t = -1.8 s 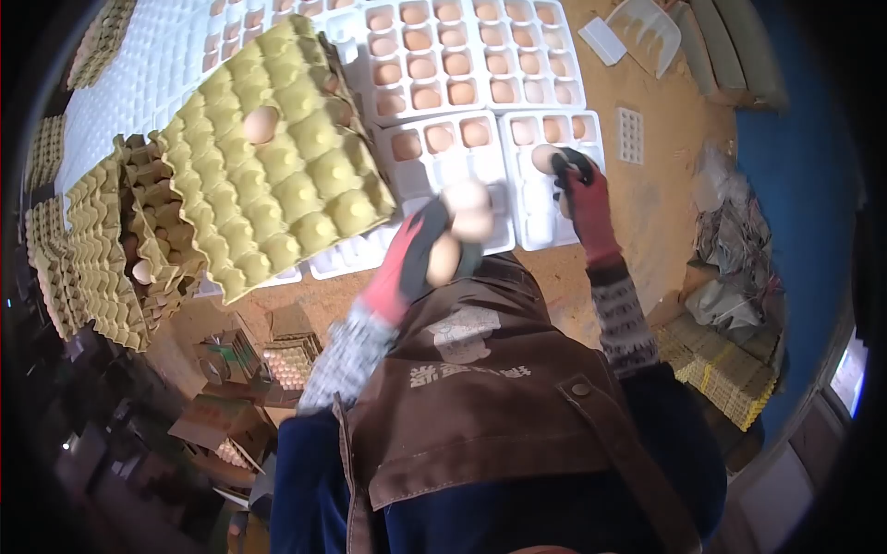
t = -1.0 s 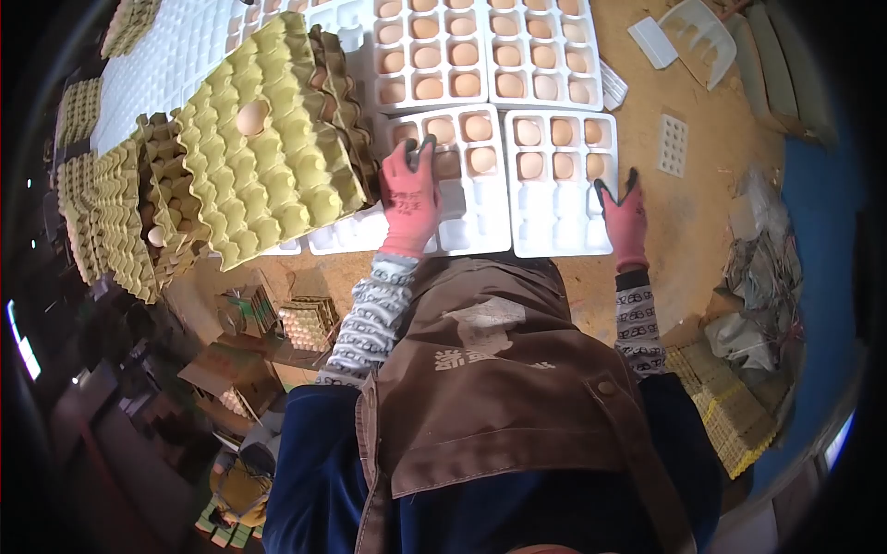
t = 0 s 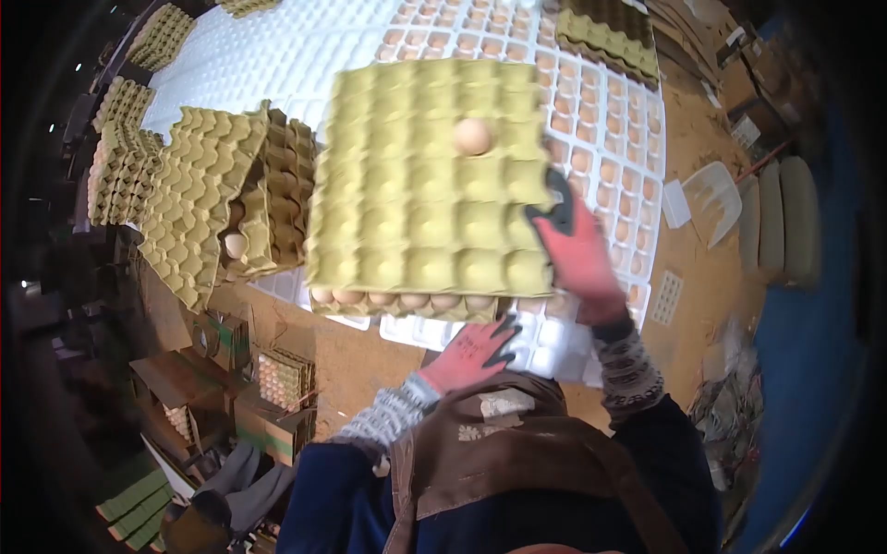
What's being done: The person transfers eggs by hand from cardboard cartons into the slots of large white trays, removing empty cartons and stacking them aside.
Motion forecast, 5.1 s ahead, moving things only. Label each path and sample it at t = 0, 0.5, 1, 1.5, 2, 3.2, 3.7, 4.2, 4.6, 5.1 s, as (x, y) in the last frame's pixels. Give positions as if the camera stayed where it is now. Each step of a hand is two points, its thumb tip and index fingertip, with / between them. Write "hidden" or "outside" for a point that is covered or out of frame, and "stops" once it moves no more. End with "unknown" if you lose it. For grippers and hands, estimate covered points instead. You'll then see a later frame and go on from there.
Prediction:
yellow-green cardboard egg carton: (430, 177) (454, 44) (437, 55) stops
single brown egg: (473, 136) (479, 27) (456, 28) hidden hidden hidden hidden hidden hidden hidden
handful of brown eggs: hidden (370, 152) (370, 127) (411, 157) (396, 148) (508, 345) (543, 334) (529, 330) hidden hidden
handful of brown eggs: hidden (449, 148) (441, 148) (471, 155) (490, 60) (622, 312) (610, 349) stops
handful of brown eggs: hidden hidden hidden hidden hidden hidden hidden (398, 289) (417, 293) (412, 247)
handful of brown eggs: hidden hidden hidden hidden hidden (478, 275) (478, 275) (478, 275) (484, 294) (515, 263)
left hand: (503, 363)/(511, 326) (383, 275)/(387, 222) (369, 137)/(373, 108) (414, 167)/(412, 141) (396, 202)/(412, 168) (504, 327)/(523, 328) (537, 347)/(537, 319) (504, 352)/(514, 331) (407, 313)/(408, 273) (408, 278)/(408, 245)
right hand: (536, 214)/(561, 178) (522, 55)/(543, 59) (454, 147)/(446, 103) (485, 157)/(471, 131) (494, 59)/(489, 49) (646, 303)/(615, 296) (609, 358)/(618, 338) (613, 346)/(627, 328) (493, 315)/(496, 278) (506, 276)/(513, 236)

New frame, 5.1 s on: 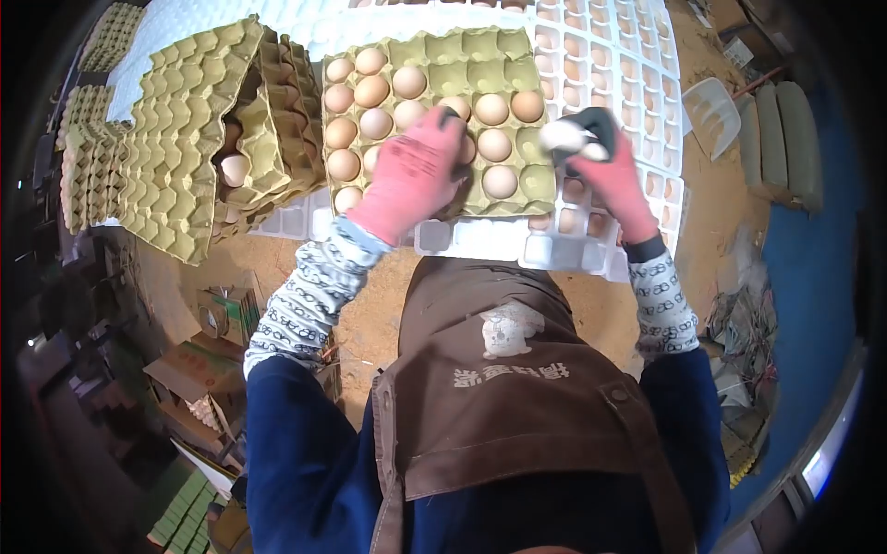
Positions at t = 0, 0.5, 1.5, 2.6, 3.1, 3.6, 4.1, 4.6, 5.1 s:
yellow-green cardboard egg carton: (437, 127) (437, 127) (437, 127) (447, 131) (640, 175) (631, 169) stops
handful of brown eggs: (455, 132) (455, 110) (577, 252) hidden hidden hidden hidden hidden hidden
handful of brown eggs: (572, 141) (617, 139) (639, 266) hidden hidden hidden hidden hidden hidden
handful of brown eggs: hidden hidden hidden hidden (590, 118) (596, 112) (588, 140) (587, 70) (389, 13)
handful of brown eggs: hidden hidden hidden hidden (629, 123) (660, 130) (662, 99) (654, 107) (476, 17)
left hand: (457, 165)/(455, 125) (460, 130)/(461, 88) (552, 261)/(560, 236) (386, 252)/(365, 217) (568, 204)/(551, 167) (612, 128)/(598, 90) (599, 141)/(595, 119) (576, 63)/(577, 46) (382, 10)/(379, 9)
right hand: (573, 148)/(572, 108) (634, 150)/(625, 129) (673, 262)/(681, 252) (579, 101)/(555, 89) (712, 188)/(698, 183) (688, 138)/(682, 103) (676, 89)/(658, 69) (665, 89)/(645, 78) (464, 14)/(475, 3)

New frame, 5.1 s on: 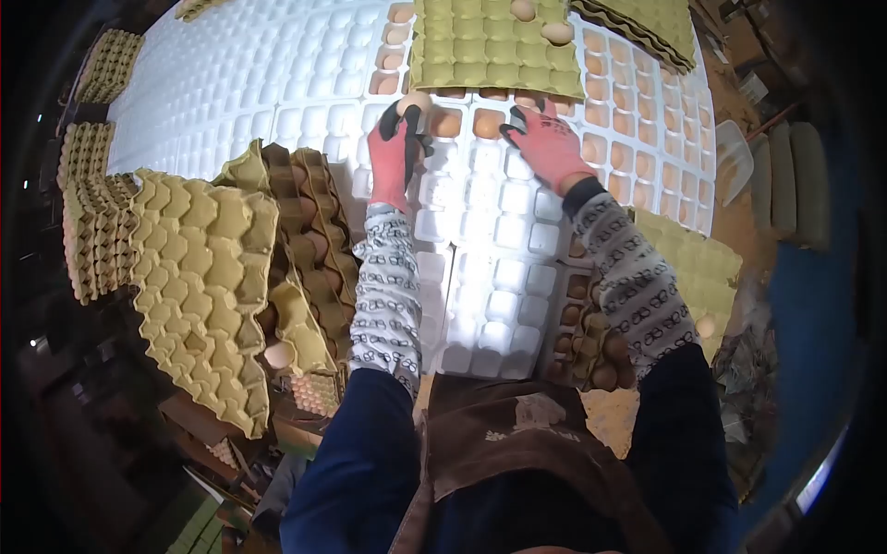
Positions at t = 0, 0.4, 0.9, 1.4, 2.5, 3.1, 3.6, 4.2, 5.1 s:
handful of brown eggs: hidden hidden (653, 319) (617, 344) (423, 152) (410, 156) stops
handful of brown eggs: hidden hidden (684, 331) (665, 352) (510, 160) (519, 165) stops
handful of brown eggs: hidden hidden hidden hidden hidden hidden (625, 373) (646, 392) (417, 191)
handful of brown eggs: hidden hidden hidden hidden hidden hidden (742, 343) (693, 362) (514, 199)
left hand: (412, 115)/(407, 106) (376, 99)/(368, 83) (649, 333)/(676, 301) (619, 370)/(636, 332) (419, 156)/(417, 152) (497, 177)/(487, 144) (634, 368)/(640, 350) (658, 383)/(661, 364) (413, 170)/(406, 151)
right hand: (509, 128)/(520, 107) (549, 113)/(566, 102) (704, 322)/(711, 285) (682, 369)/(685, 343) (498, 173)/(510, 147) (689, 260)/(706, 222) (746, 358)/(750, 338) (695, 387)/(706, 372) (541, 182)/(539, 174)

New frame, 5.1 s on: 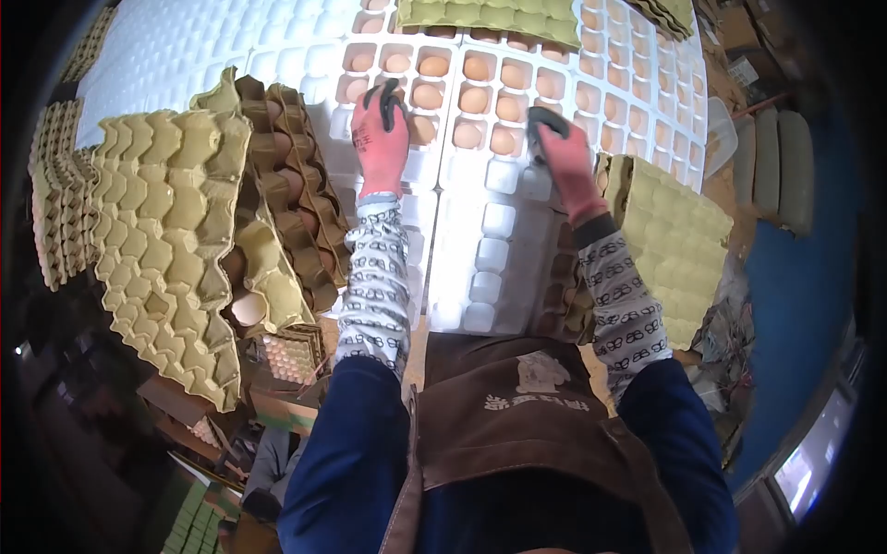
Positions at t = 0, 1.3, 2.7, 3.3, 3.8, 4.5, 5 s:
yellow-green cardboard egg carton: (663, 249) (640, 242) hidden hidden hidden hidden hidden
handful of brown eggs: hidden hidden (642, 245) (653, 187) (641, 230) (489, 217) (519, 235)
handful of brown eggs: hidden hidden (669, 197) (671, 223) (694, 204) (530, 228) hidden
left hand: (399, 105)/(392, 85) (488, 209)/(480, 175) (634, 289)/(649, 241) (639, 202)/(649, 168) (625, 254)/(649, 230) (494, 239)/(494, 201) (525, 242)/(530, 205)
right hand: (537, 121)/(534, 114) (719, 295)/(717, 285) (670, 208)/(673, 164) (673, 230)/(674, 197) (701, 216)/(705, 187) (529, 241)/(530, 214) (567, 284)/(577, 250)

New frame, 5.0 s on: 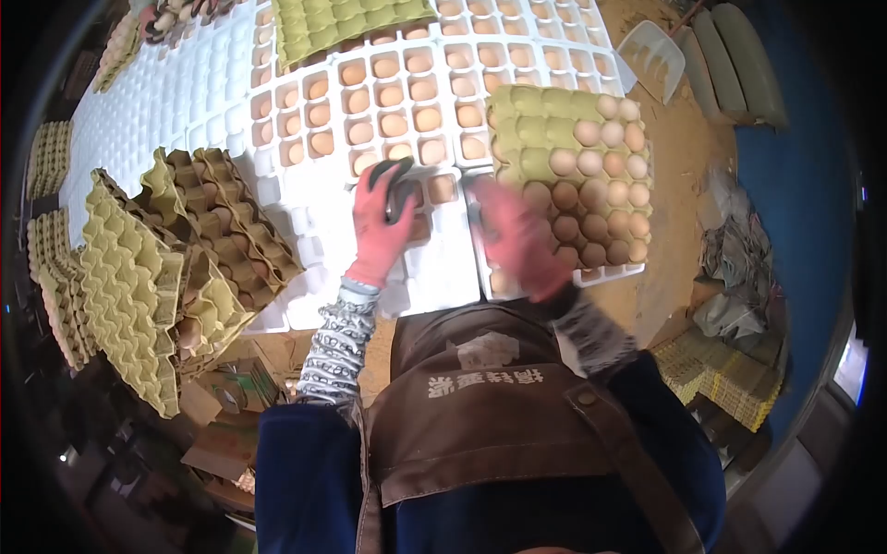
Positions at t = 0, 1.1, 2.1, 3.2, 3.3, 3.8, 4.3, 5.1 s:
handful of brown eggs: (402, 194) (437, 205) hidden hidden hidden hidden hidden hidden
handful of brown eggs: hidden hidden hidden hidden (545, 245) (568, 226) (567, 252) (352, 312)
handful of brown eggs: hidden hidden hidden (600, 213) (599, 212) (642, 221) (597, 243) (348, 291)
left hand: (414, 198)/(402, 164) (529, 236)/(541, 205) (393, 288)/(371, 256) (501, 287)/(502, 251) (547, 282)/(563, 243) (573, 243)/(568, 204) (564, 287)/(580, 241) (360, 324)/(336, 307)
right hand: (467, 223)/(460, 186) (596, 170)/(592, 139) (449, 238)/(451, 218) (603, 233)/(602, 193) (600, 225)/(595, 189) (632, 226)/(617, 197) (603, 270)/(599, 240) (350, 298)/(332, 285)

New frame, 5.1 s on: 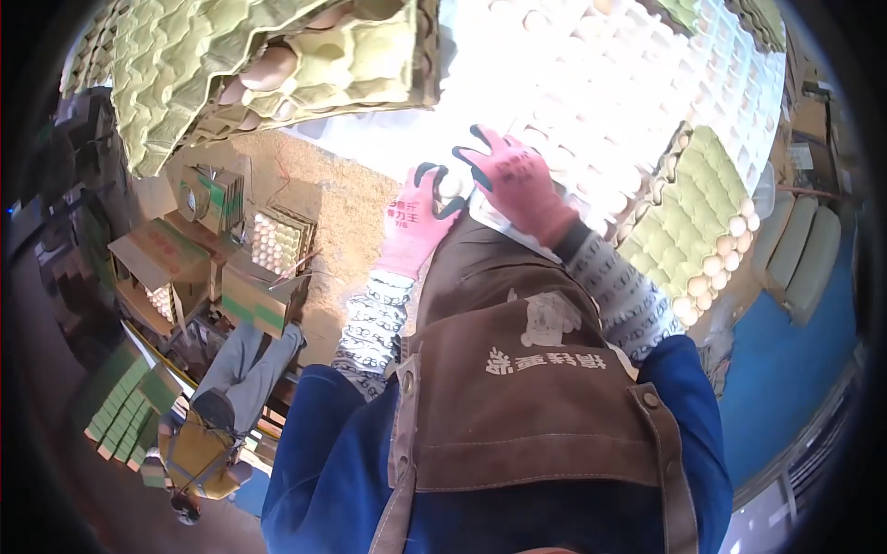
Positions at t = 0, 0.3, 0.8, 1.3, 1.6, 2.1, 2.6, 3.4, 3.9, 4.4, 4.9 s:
handful of brown eggs: (448, 186) (447, 168) hidden hidden hidden hidden hidden hidden hidden hidden hidden
handful of brown eggs: hidden hidden hidden (747, 237) (746, 227) (764, 216) (496, 115) (439, 139) hidden hidden hidden
handful of brown eggs: hidden hidden (748, 274) (760, 284) (758, 265) (777, 254) (593, 72) (510, 37) hidden hidden hidden
handful of brown eggs: hidden hidden hidden hidden hidden hidden hidden hidden hidden (731, 288) (730, 314)
left hand: (451, 203)/(440, 169) (430, 161)/(425, 136) (659, 242)/(680, 218) (749, 245)/(751, 226) (729, 243)/(749, 225) (760, 233)/(764, 208) (484, 104)/(483, 90) (450, 151)/(422, 130) (383, 158)/(347, 147) (713, 284)/(736, 268) (708, 300)/(716, 282)
right hand: (478, 171)/(468, 145) (501, 105)/(497, 86) (741, 272)/(759, 264) (758, 278)/(764, 267) (761, 260)/(766, 244) (781, 262)/(778, 245) (589, 79)/(590, 46) (509, 44)/(511, 11) (758, 208)/(772, 186) (726, 303)/(748, 285) (725, 326)/(737, 303)

